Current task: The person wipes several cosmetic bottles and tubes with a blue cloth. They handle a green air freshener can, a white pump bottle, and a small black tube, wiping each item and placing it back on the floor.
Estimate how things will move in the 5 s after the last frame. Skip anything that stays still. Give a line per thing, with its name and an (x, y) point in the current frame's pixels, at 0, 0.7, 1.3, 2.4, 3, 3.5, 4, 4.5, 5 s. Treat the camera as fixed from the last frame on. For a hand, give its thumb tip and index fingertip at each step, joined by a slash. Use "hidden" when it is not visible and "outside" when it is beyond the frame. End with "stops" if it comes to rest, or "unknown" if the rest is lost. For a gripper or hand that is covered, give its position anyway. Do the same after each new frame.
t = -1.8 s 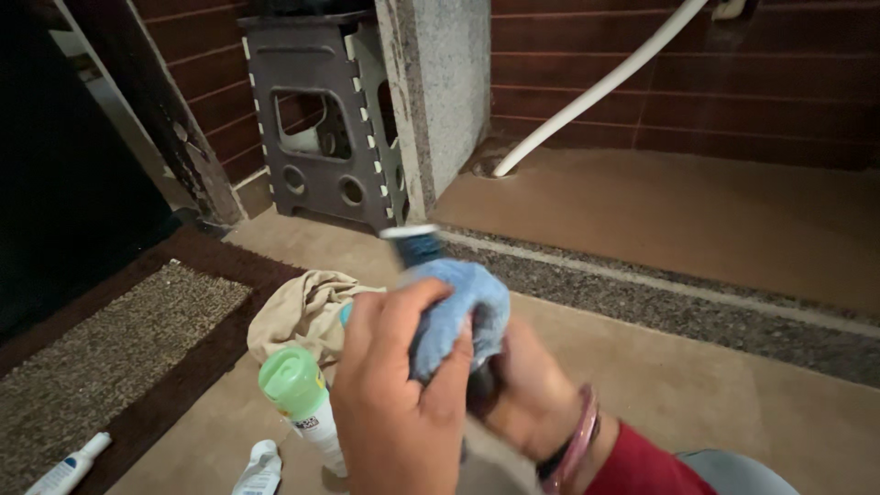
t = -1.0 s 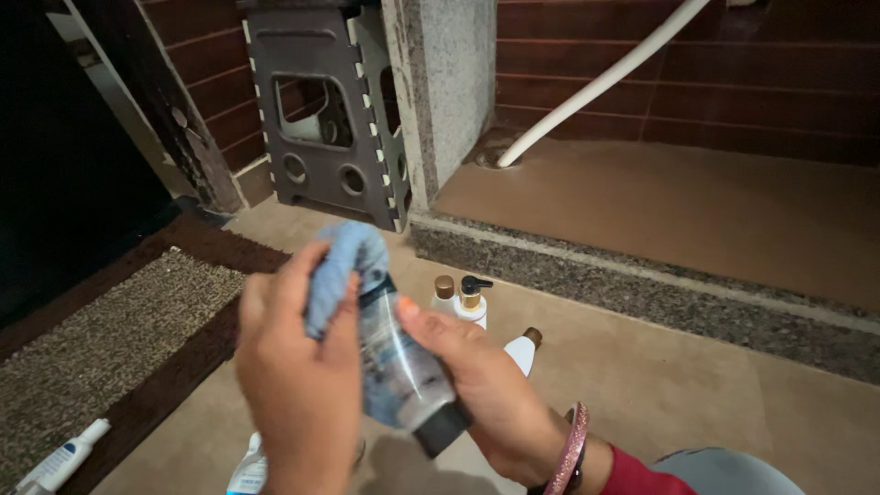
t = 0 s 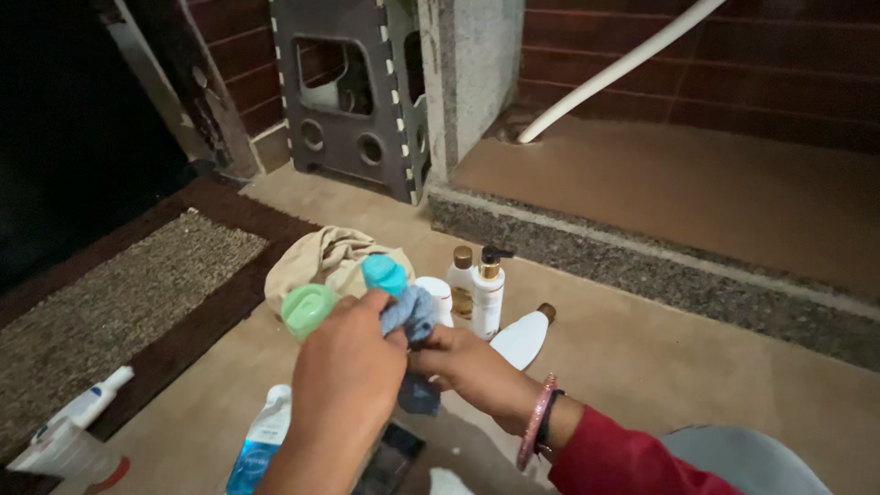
blue cloth: (413, 323) (389, 373) hidden (504, 314) (436, 273) (497, 282) (469, 274) (482, 257) (475, 287)
clear BB tube with black cap: (389, 461) (389, 461) (388, 473) (486, 252) (447, 278) (456, 238) (489, 175) (493, 210) (510, 209)
left hand: (396, 333)/(384, 297) (375, 379)/(372, 374) (377, 385)/(370, 376) (524, 354)/(500, 300) (439, 307)/(416, 263) (505, 318)/(488, 259) (477, 291)/(455, 247) (450, 298)/(473, 253) (469, 296)/(453, 267)
right hand: (409, 362)/(397, 360) (399, 447)/(374, 402) (399, 460)/(392, 443) (497, 276)/(464, 272) (460, 265)/(412, 273) (484, 233)/(417, 241) (517, 198)/(476, 201) (499, 228)/(445, 225) (523, 195)/(476, 209)

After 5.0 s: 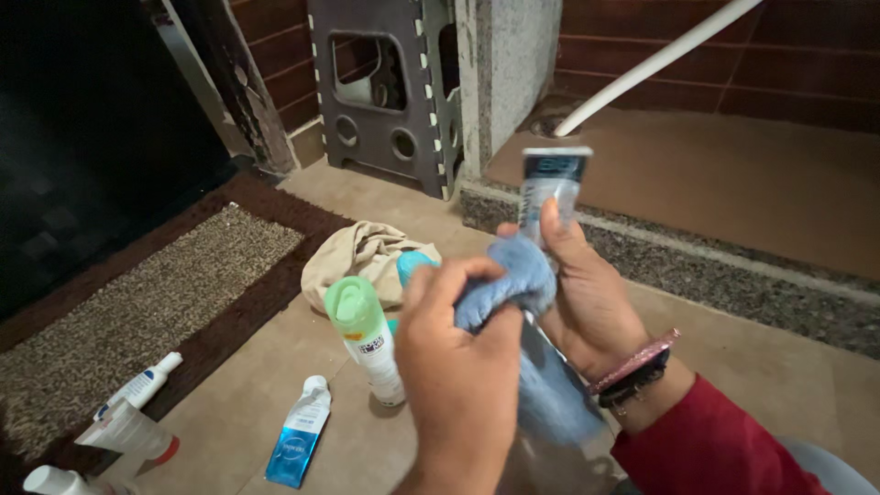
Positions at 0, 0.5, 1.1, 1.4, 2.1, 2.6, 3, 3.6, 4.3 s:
blue cloth: (514, 296) (381, 245) (479, 278) (503, 278) (511, 272) (507, 271) (391, 335) (396, 330) (549, 299)
clear BB tube with black cap: (547, 213) (457, 301) (442, 247) (482, 231) (468, 243) (462, 242) (440, 351) (438, 318) (526, 236)
left hand: (507, 305)/(491, 274) (385, 256)/(364, 226) (488, 312)/(467, 262) (520, 327)/(520, 283) (511, 312)/(497, 256) (528, 325)/(546, 275) (359, 235)/(367, 237) (356, 233)/(361, 241) (552, 321)/(533, 258)
right hand: (564, 200)/(513, 214) (482, 267)/(434, 295) (491, 281)/(457, 284) (516, 256)/(472, 269) (512, 270)/(458, 273) (515, 281)/(473, 272) (442, 329)/(406, 314) (434, 327)/(425, 327) (535, 261)/(482, 254)

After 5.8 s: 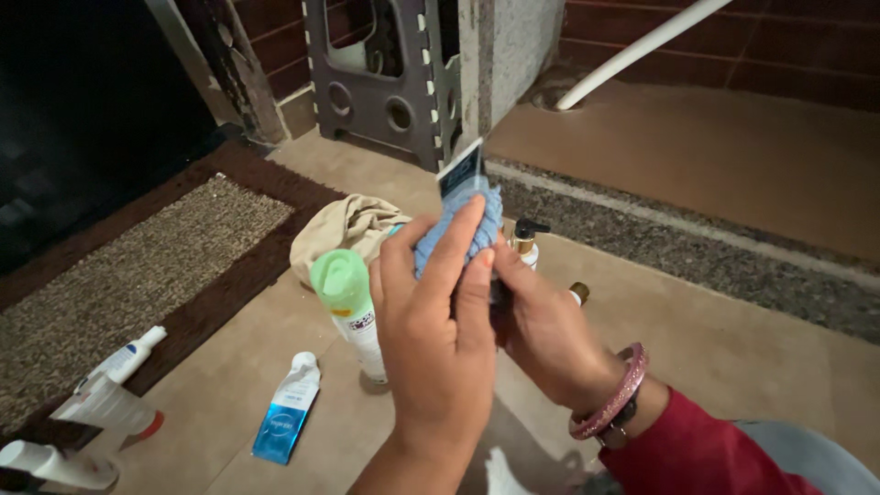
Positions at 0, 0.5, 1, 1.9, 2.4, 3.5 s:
blue cloth: (461, 231) (381, 225) (509, 274) (513, 251) (498, 247) (474, 232)
clear BB tube with black cap: (467, 199) (451, 273) (461, 217) (477, 224) (472, 226) (506, 293)
left hand: (484, 255)/(476, 204) (387, 244)/(399, 196) (500, 266)/(496, 224) (527, 311)/(534, 252) (486, 306)/(523, 255) (483, 284)/(493, 230)
right hand: (504, 244)/(454, 254) (487, 246)/(457, 301) (513, 231)/(479, 244) (515, 239)/(480, 248) (511, 232)/(478, 246) (505, 235)/(460, 250)

